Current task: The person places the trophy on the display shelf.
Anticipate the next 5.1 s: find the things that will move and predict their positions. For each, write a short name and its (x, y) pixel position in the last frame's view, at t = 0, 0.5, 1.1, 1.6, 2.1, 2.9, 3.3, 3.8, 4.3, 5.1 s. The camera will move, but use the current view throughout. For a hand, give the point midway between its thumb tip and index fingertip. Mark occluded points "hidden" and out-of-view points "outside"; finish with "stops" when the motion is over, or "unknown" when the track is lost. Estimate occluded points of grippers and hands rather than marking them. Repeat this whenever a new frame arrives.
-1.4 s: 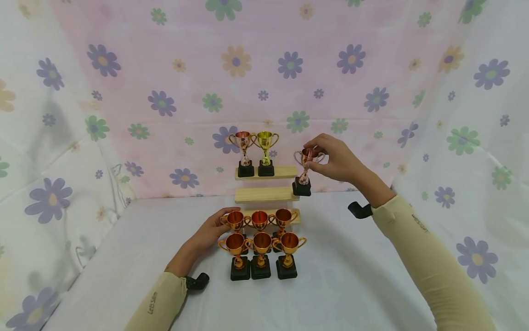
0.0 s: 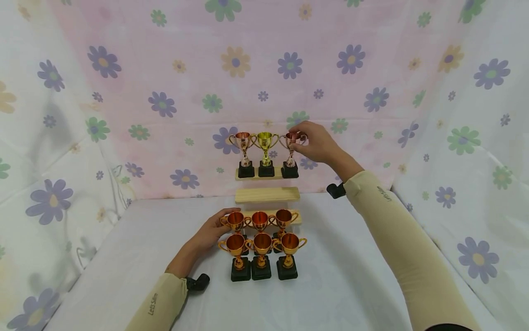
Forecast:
right hand: (284, 140) (280, 139) (278, 138) (279, 136) (288, 137) (303, 166) (302, 181) (290, 199) (276, 216) (275, 218)

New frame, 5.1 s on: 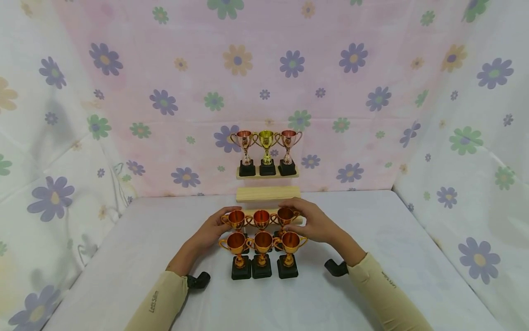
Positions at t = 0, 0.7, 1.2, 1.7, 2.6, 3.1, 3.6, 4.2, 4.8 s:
orange-bronze trophy with black base: (283, 228) (285, 224) (286, 217) (286, 206) (271, 180) (260, 177) (251, 177) stops
right hand: (276, 217) (277, 213) (279, 206) (277, 193) (262, 166) (251, 163) (242, 164) stops

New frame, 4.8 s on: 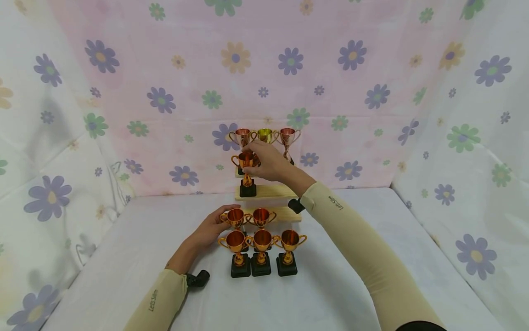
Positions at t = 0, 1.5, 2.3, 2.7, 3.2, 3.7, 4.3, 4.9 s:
right hand: (237, 161) (257, 161) (277, 183) (284, 196) (284, 214) (281, 234) (280, 241) (281, 243)

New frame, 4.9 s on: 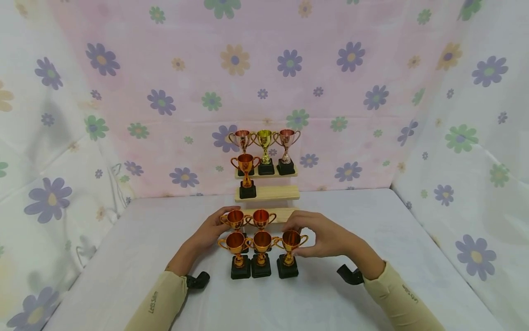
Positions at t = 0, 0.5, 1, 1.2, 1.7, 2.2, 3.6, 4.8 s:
orange-bronze trophy with black base: (289, 254) (292, 250) (296, 240) (297, 234) (296, 218) (293, 202) (275, 179) (268, 175)
right hand: (281, 243) (284, 237) (287, 225) (289, 220) (288, 205) (285, 188) (266, 164) (260, 161)

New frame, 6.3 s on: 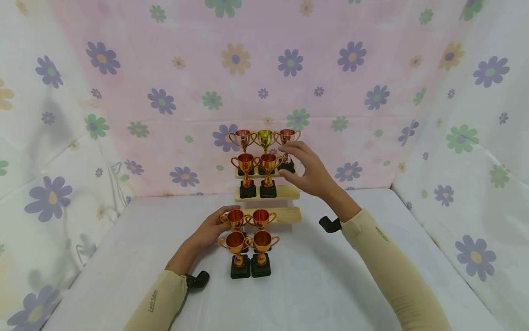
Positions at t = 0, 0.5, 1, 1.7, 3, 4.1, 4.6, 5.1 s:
orange-bronze trophy with black base: (260, 229) (260, 229) (260, 229) (260, 229) (262, 228) (271, 220) (275, 215) (280, 207)
right hand: (274, 160) (278, 173) (273, 190) (256, 210) (252, 217) (261, 205) (268, 199) (274, 192)

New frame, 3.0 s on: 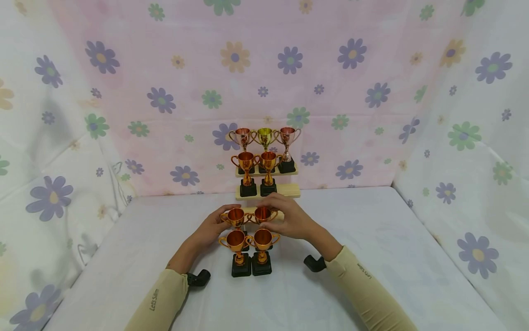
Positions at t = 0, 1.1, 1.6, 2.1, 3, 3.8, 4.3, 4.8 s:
orange-bronze trophy with black base: (263, 227) (271, 219) (276, 213) (281, 206) (292, 190) (293, 178) (291, 175) (290, 174)
right hand: (252, 216) (262, 203) (268, 197) (274, 190) (285, 175) (285, 164) (283, 161) (282, 160)

